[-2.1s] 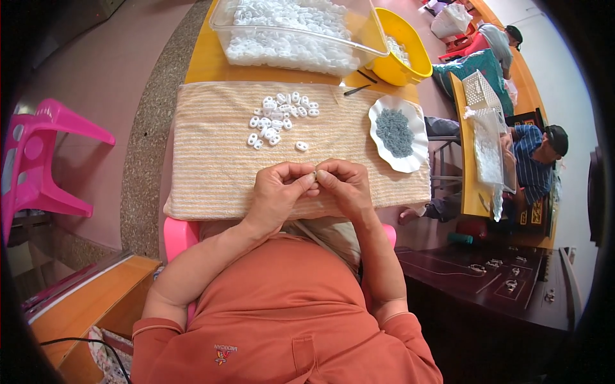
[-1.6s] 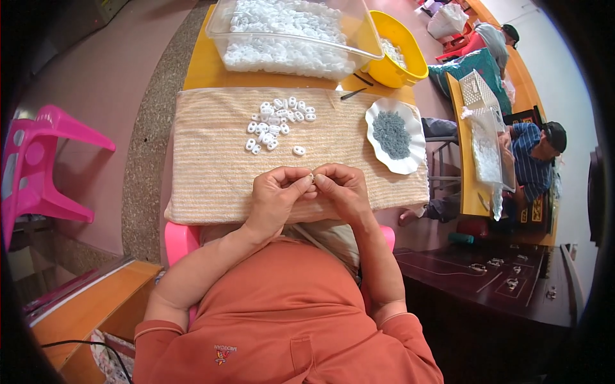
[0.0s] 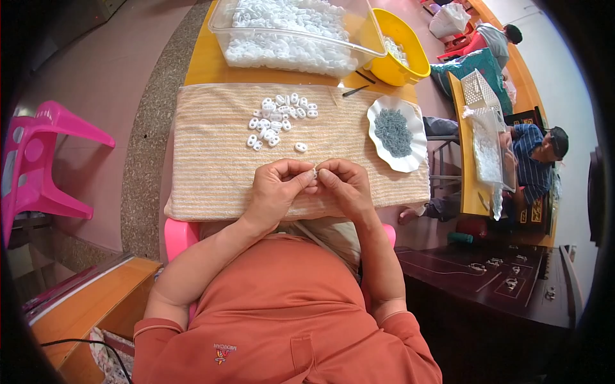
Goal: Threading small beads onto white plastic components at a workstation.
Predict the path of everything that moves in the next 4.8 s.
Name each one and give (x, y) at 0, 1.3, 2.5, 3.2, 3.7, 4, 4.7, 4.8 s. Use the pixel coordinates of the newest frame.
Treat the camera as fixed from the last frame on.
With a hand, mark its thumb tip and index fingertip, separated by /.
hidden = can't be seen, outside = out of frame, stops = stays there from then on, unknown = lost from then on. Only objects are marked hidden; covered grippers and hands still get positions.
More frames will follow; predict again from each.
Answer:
small white plastic insert: (315, 174) (297, 156) (293, 152) (295, 154) (298, 157) (300, 157) (306, 163) (305, 164)
white oval two-hole plastic shell: (301, 147) (301, 147) (315, 159) (314, 158) (313, 157) (315, 158) stops
left hand: (311, 174)/(313, 169) (291, 156)/(293, 149) (286, 153)/(287, 145) (289, 156)/(290, 148) (291, 158)/(293, 151) (292, 159)/(294, 152) (299, 162)/(301, 156) (300, 162)/(302, 157)
right hand: (323, 172)/(317, 171) (324, 160)/(320, 157) (314, 161)/(312, 152) (324, 159)/(321, 150) (322, 161)/(321, 154) (320, 164)/(318, 155) stops

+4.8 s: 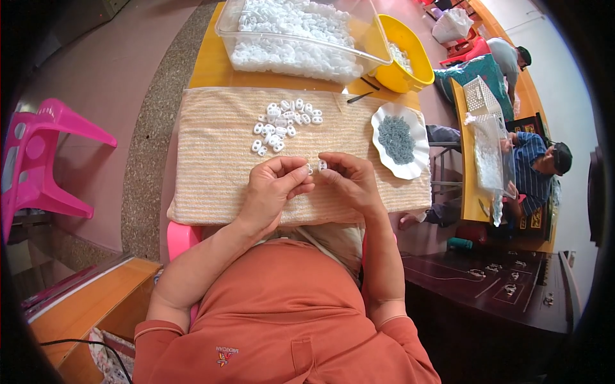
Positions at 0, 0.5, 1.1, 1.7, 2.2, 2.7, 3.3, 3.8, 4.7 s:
white oval two-hole plastic shell: (323, 165) (325, 168) (323, 169) (323, 170) (320, 172) (318, 173) (322, 176) (323, 176) (318, 178)
left hand: (304, 169)/(306, 164) (305, 170)/(308, 165) (306, 172)/(307, 168) (306, 173)/(307, 169) (308, 173)/(310, 170) (308, 174)/(310, 171) (310, 176)/(313, 173) (312, 177)/(311, 175) (309, 178)/(307, 179)

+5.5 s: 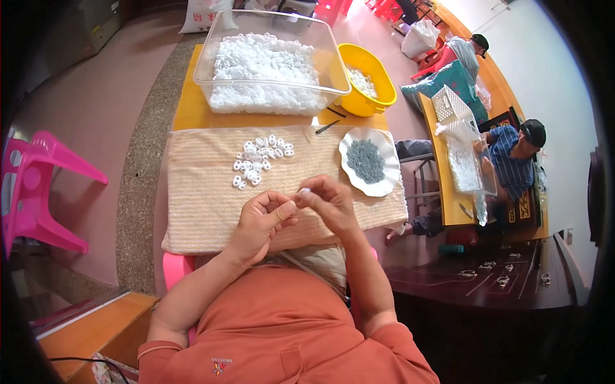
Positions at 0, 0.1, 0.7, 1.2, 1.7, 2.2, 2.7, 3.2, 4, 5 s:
white oval two-hole plastic shell: (305, 193) (320, 175) hidden hidden hidden hidden hidden hidden hidden hidden
small white plastic insert: (242, 185) (242, 185) (242, 185) (242, 185) (242, 185) (242, 185) (260, 186) (278, 186) (293, 208) (293, 211)
left hand: (290, 204)/(290, 203) (290, 206)/(290, 205) (305, 229)/(305, 225) (324, 292)/(323, 289) (306, 220)/(306, 221) (304, 222)/(301, 221) (303, 224)/(298, 220) (277, 196)/(275, 193) (290, 208)/(293, 201) (292, 211)/(292, 208)
right hand: (305, 194)/(303, 187) (320, 175)/(318, 170) (348, 120)/(348, 115) (274, 219)/(273, 210) (300, 198)/(298, 195) (286, 178)/(284, 169) (254, 191)/(250, 186) (282, 185)/(281, 189) (307, 202)/(303, 198) (368, 175)/(369, 172)

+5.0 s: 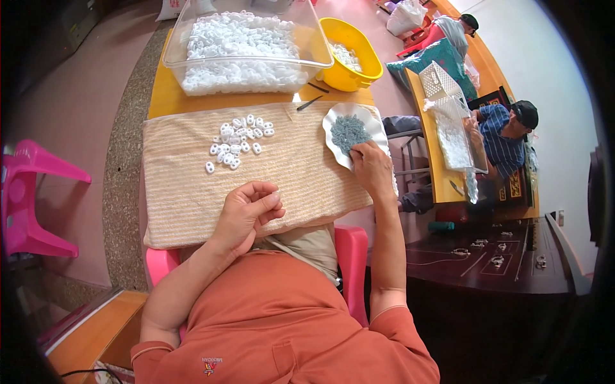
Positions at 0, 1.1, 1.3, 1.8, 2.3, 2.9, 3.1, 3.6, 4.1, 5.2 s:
small white plastic insert: (277, 194) hidden hidden hidden (291, 193) (284, 192) (283, 190) hidden hidden hidden
left hand: (275, 194)/(275, 191) (277, 196)/(276, 192) (277, 196)/(276, 192) (276, 197)/(278, 190) (284, 198)/(288, 196) (279, 196)/(283, 197) (279, 195)/(282, 196) (279, 197)/(277, 196) stops
right hand: (356, 152)/(356, 149) (358, 151)/(361, 149) (360, 150)/(361, 147) (355, 154)/(356, 151) (299, 191)/(301, 182) (290, 193)/(289, 185) (289, 191)/(285, 186) (286, 191)/(283, 191) (287, 192)/(284, 198) (305, 170)/(306, 164)

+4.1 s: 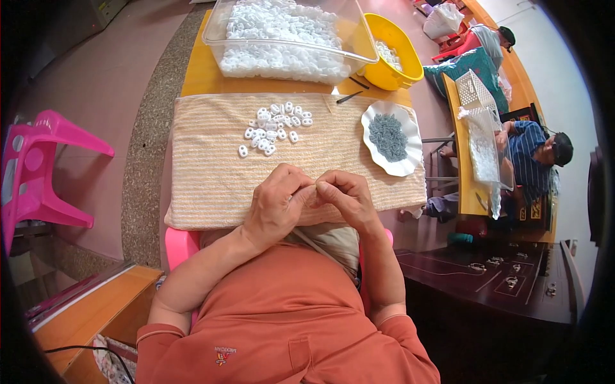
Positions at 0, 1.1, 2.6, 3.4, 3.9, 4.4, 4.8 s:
right hand: (321, 185)/(316, 191) (339, 164)/(342, 159) (319, 183)/(317, 180) (319, 182)/(316, 180) (318, 183)/(314, 182) (316, 183)/(311, 185) (316, 183)/(310, 186)

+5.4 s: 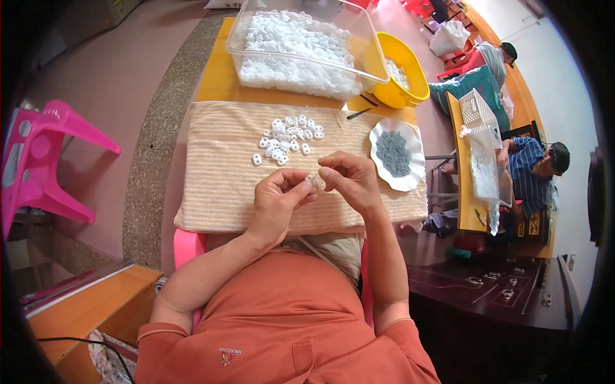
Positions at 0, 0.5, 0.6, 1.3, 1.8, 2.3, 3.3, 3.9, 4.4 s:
small white plastic insert: (312, 180) (301, 174) (301, 174) (304, 175) (308, 178) (308, 180) (310, 183) stops
white oval two-hole plastic shell: (306, 149) (312, 157) (313, 159) (322, 171) (324, 171) (320, 175) (319, 179) stops
left hand: (308, 184)/(309, 177) (299, 178)/(298, 169) (299, 177)/(298, 169) (301, 178)/(300, 170) (306, 181)/(307, 176) (306, 183)/(307, 177) (308, 184)/(309, 179) stops
right hand: (324, 169)/(321, 164) (310, 150)/(311, 144) (308, 151)/(311, 147) (322, 175)/(318, 162) (326, 173)/(321, 165) (321, 181)/(318, 167) (323, 185)/(318, 170) (320, 189)/(315, 175) (321, 190)/(316, 176)

